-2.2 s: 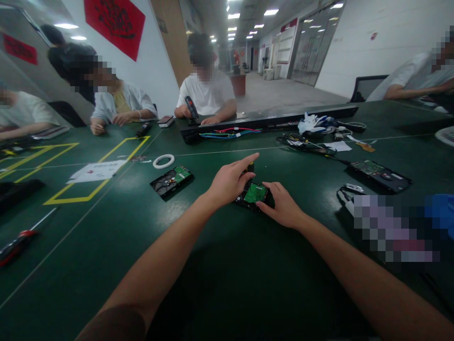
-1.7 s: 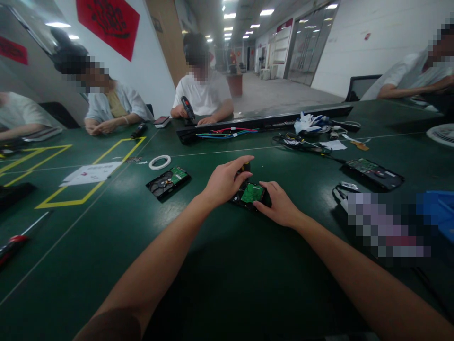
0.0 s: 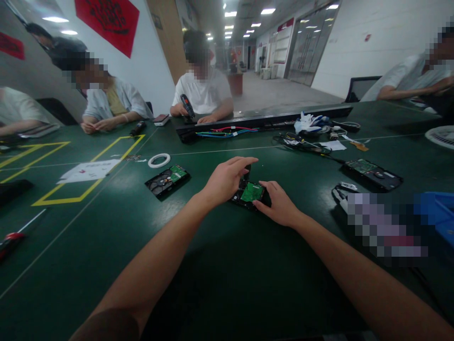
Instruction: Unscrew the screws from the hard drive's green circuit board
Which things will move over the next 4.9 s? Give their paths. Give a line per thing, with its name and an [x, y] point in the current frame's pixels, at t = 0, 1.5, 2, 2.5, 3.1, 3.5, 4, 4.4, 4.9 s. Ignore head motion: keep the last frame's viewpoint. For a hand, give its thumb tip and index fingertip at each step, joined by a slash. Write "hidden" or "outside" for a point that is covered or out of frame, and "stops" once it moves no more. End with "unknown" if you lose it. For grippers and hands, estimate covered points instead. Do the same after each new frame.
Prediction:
left hand: [244, 169]/[259, 160] [243, 168]/[259, 156] [244, 168]/[258, 157] [246, 169]/[255, 157] [249, 171]/[252, 158] [247, 170]/[250, 156] [242, 169]/[255, 155] [244, 169]/[256, 160] [252, 172]/[257, 160]

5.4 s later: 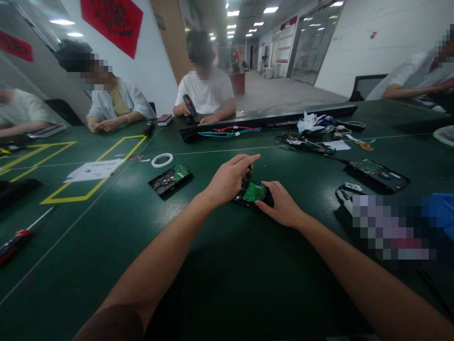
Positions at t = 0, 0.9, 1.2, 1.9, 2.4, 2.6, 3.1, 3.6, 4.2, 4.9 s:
left hand: [246, 167]/[262, 156] [252, 170]/[258, 155] [245, 168]/[258, 151] [256, 174]/[258, 161] [251, 170]/[262, 156] [247, 170]/[262, 155] [251, 171]/[262, 156] [253, 172]/[259, 157] [253, 174]/[260, 158] [247, 172]/[258, 157]

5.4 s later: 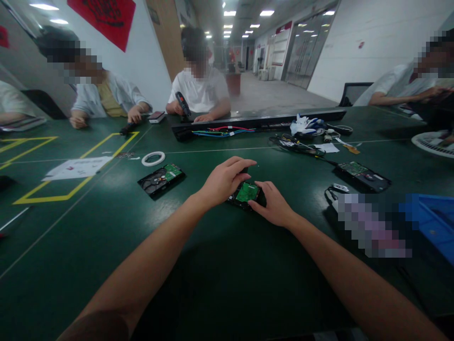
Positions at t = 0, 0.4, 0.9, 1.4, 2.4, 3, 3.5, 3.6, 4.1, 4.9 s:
black and yellow screwdriver: [243, 172] [244, 172] [244, 172] [242, 170] [241, 161] [245, 169] [246, 171] [248, 170] [252, 168] [252, 169]
left hand: [246, 173]/[256, 164] [247, 171]/[258, 160] [245, 169]/[256, 163] [243, 169]/[251, 157] [245, 169]/[244, 154] [247, 176]/[240, 169] [240, 204]/[245, 181] [236, 212]/[245, 180] [243, 209]/[246, 180] [244, 198]/[243, 178]
right hand: [251, 201]/[253, 183] [251, 201]/[253, 182] [251, 201]/[253, 182] [251, 201]/[253, 183] [242, 158]/[239, 149] [245, 158]/[242, 163] [245, 159]/[247, 165] [247, 159]/[248, 164] [253, 156]/[248, 161] [253, 156]/[248, 162]

